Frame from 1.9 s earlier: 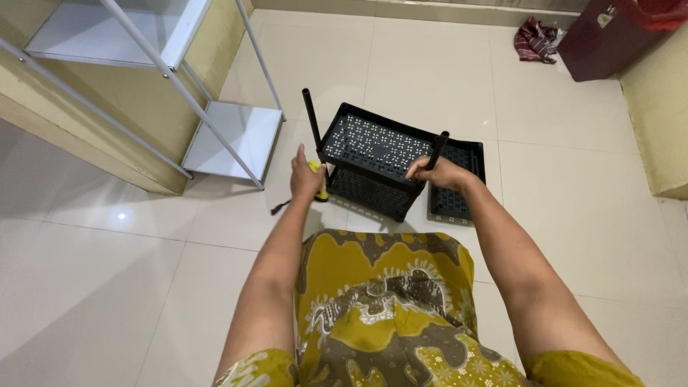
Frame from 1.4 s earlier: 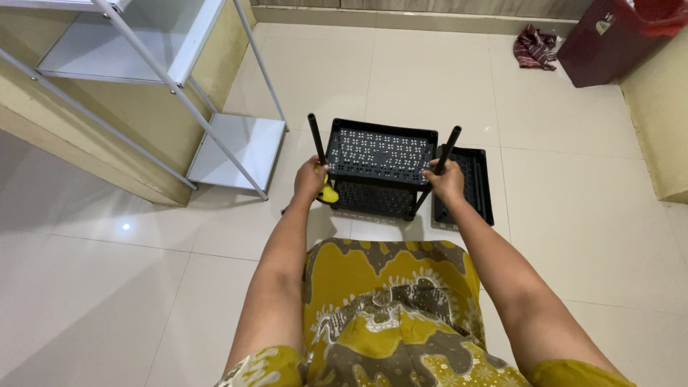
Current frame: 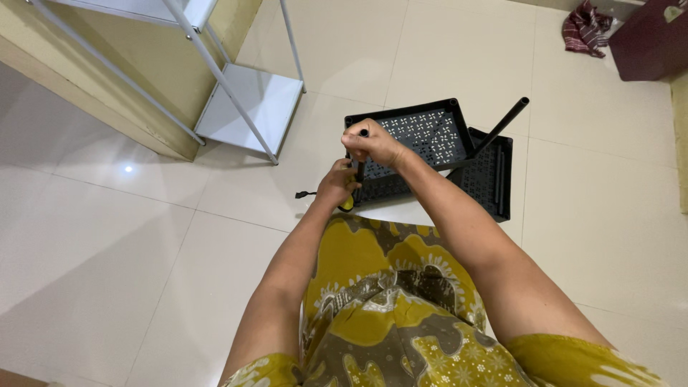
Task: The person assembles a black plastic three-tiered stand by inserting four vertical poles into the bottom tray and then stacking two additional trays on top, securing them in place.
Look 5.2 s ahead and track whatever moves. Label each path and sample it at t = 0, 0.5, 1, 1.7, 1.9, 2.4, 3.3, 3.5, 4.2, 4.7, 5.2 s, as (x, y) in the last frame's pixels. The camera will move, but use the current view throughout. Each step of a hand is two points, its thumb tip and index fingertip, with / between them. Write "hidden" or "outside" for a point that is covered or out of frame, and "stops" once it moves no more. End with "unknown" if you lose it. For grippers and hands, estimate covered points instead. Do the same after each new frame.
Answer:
black plastic tiered stand: (411, 144) (416, 151) (404, 143) (401, 133) stops
yellow and gray cloth: (347, 199) (354, 196) (350, 188) (419, 200) (428, 200) (428, 205) (423, 205) (422, 206) (435, 167) (432, 155) (405, 134)
black plastic pole: (361, 154) (360, 146) (350, 126) stops
black plastic pole: hidden hidden hidden (493, 170) (493, 170) (492, 165) (472, 168) (466, 176) (491, 153) (413, 151) (425, 183)
left hand: (356, 186)/(356, 171) (360, 180)/(356, 168) (353, 172)/(348, 154) (428, 186)/(423, 177) (437, 186)/(433, 178) (433, 189)/(430, 184) (428, 188)/(425, 184) (427, 189)/(424, 185) (419, 156)/(434, 156) (424, 155)/(415, 138) (389, 128)/(398, 133)
right hand: (342, 136)/(363, 152) (344, 115)/(351, 136) (409, 164)/(409, 147) (481, 206)/(479, 203) (488, 198)/(490, 193) (479, 193)/(490, 186) (460, 201)/(455, 184) (462, 195)/(463, 188) (491, 184)/(494, 171) (433, 191)/(437, 177) (439, 212)/(442, 196)

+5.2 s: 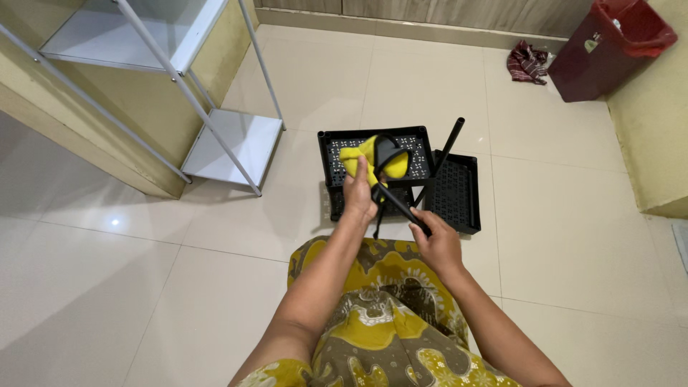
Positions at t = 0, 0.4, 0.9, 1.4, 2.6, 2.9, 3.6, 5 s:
yellow and gray cloth: (375, 160) (382, 165) (383, 170) (397, 206) (333, 196) (362, 211) (349, 222) (337, 198)
black plastic pole: (325, 158) (325, 158) (325, 158) (325, 158) (337, 169) (372, 187) (442, 174) (458, 98)
black plastic pole: (398, 202) (393, 200) (386, 185) (405, 194) (425, 210) (420, 215) (442, 201) (474, 160)
left hand: (360, 155)/(370, 160) (366, 162)/(380, 169) (368, 176)/(383, 179) (400, 217)/(396, 198) (327, 200)/(339, 182) (356, 221)/(361, 203) (354, 205)/(349, 204) (337, 176)/(329, 177)
right hand: (412, 226)/(413, 211) (404, 223)/(404, 211) (406, 219)/(403, 212) (415, 203)/(426, 182) (405, 198)/(417, 180) (395, 208)/(400, 185) (420, 202)/(422, 182) (499, 149)/(484, 166)

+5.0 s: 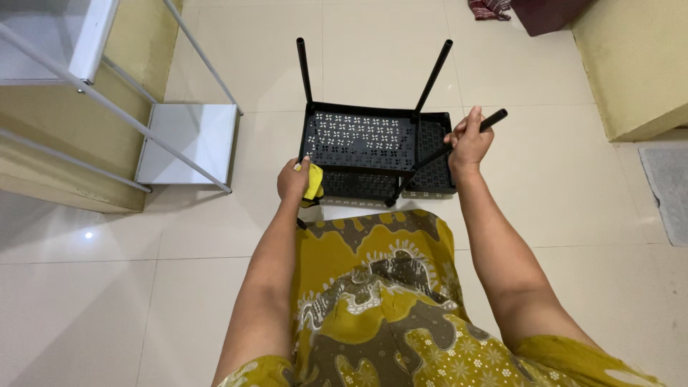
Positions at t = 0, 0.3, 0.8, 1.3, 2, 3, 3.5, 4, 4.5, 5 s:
black plastic tiered stand: (359, 147) (361, 148) (360, 153) (360, 151) (352, 146) (351, 139) (349, 144) (348, 146) (347, 138) (347, 138)
yellow and gray cloth: (312, 182) (315, 188) (315, 197) (316, 196) (323, 195) (308, 191) (308, 181) (307, 184) (313, 191) (354, 206)
black plastic pole: (457, 142) (452, 146) (440, 144) (436, 141) (429, 124) (424, 93) stops
left hand: (308, 159)/(300, 161) (311, 165)/(302, 172) (311, 173)/(302, 183) (312, 173)/(302, 184) (307, 173)/(301, 172) (321, 178)/(316, 175) (309, 158)/(305, 155) (314, 170)/(309, 168) (318, 183)/(308, 165) (357, 194)/(352, 178)
right hand: (479, 108)/(464, 129) (467, 114)/(455, 135) (437, 117)/(434, 140) (429, 118)/(429, 138) (405, 148)/(408, 140) (353, 169)/(356, 160) (373, 141)/(367, 133) (360, 162)/(366, 151) (390, 174)/(377, 168) (445, 182)/(447, 174)

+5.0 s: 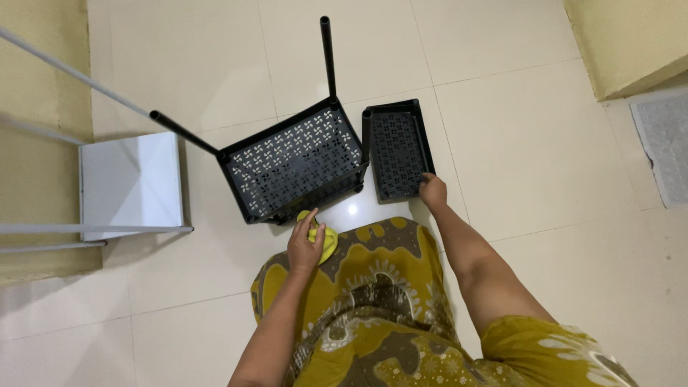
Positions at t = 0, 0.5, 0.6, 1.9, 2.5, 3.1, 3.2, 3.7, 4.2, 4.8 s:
black plastic tiered stand: (292, 164) (292, 164) (292, 164) (292, 164) (292, 164) (292, 164) (292, 164) (292, 164) (306, 169) (307, 159)
yellow and gray cloth: (323, 240) (324, 242) (325, 241) (345, 204) (283, 188) (339, 220) (335, 225) (259, 238) (267, 229) (271, 217)
black plastic pole: (424, 145) (424, 145) (424, 148) (329, 201) (327, 217) (343, 174) (338, 179) (297, 156) (271, 180) (252, 185)
left hand: (324, 225)/(316, 208) (321, 223)/(314, 208) (320, 222)/(314, 207) (333, 199)/(334, 190) (257, 190)/(279, 181) (351, 227)/(333, 200) (348, 230)/(324, 202) (264, 249)/(248, 229) (257, 239)/(253, 210) (269, 233)/(253, 197)
right hand: (423, 180)/(424, 170) (416, 186)/(427, 176) (417, 186)/(427, 179) (360, 245)/(360, 223) (342, 254)/(341, 233) (331, 201)/(329, 186) (323, 202)/(322, 200) (292, 160)/(298, 168) (260, 183)/(267, 175) (236, 202)/(248, 189)

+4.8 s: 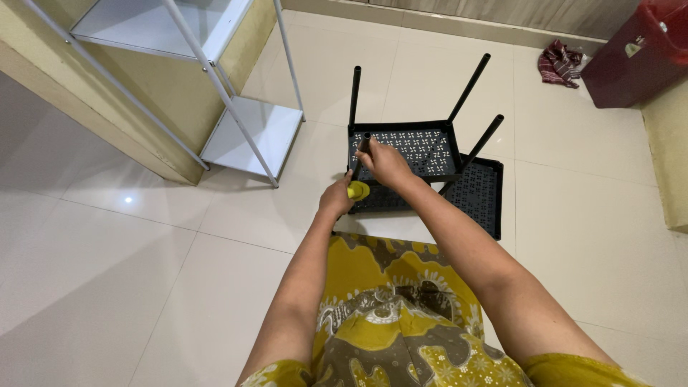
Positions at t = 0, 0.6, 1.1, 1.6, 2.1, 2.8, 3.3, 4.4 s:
yellow and gray cloth: (357, 191) (361, 194) (361, 192) (363, 204) (365, 198) (367, 198) (368, 198) (360, 191)
black plastic pole: (361, 156) (353, 159) (354, 155) (359, 160) (361, 160) (362, 157) (364, 159) (352, 138)
left hand: (350, 203)/(351, 170) (367, 194)/(350, 168) (364, 197)/(344, 171) (369, 211)/(345, 172) (372, 202)/(350, 176) (378, 188)/(356, 175) (377, 190)/(367, 180) (363, 175)/(357, 169)
right hand: (358, 154)/(367, 150) (350, 160)/(354, 155) (348, 154)/(357, 150) (348, 154)/(354, 153) (352, 130)/(358, 152) (350, 134)/(356, 157) (349, 137)/(359, 157) (461, 165)/(463, 160)

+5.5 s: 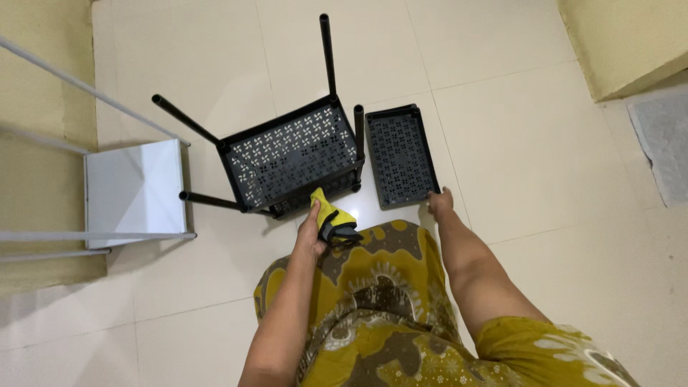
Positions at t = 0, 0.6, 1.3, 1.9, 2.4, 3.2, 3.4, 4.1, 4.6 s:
yellow and gray cloth: (333, 220) (337, 221) (357, 208) (313, 183) (247, 212) (311, 180) (378, 152) (301, 273) (269, 261)
black perforated tray: (402, 155) (399, 157) (417, 144) (414, 56) (217, 163) (294, 144) (292, 152) (303, 183) (282, 179)
left hand: (316, 200)/(331, 205) (317, 199)/(329, 202) (346, 198)/(350, 195) (302, 175)/(293, 158) (229, 188)/(223, 166) (269, 177)/(284, 171) (267, 175)/(281, 174) (281, 187)/(291, 184) (285, 191)/(300, 184)
right hand: (427, 190)/(442, 184) (422, 192)/(428, 192) (457, 179)/(451, 182) (477, 135)/(463, 125) (353, 154)/(345, 138) (324, 173)/(318, 170) (376, 163)/(373, 150) (325, 253)/(314, 262) (298, 285)/(288, 284)

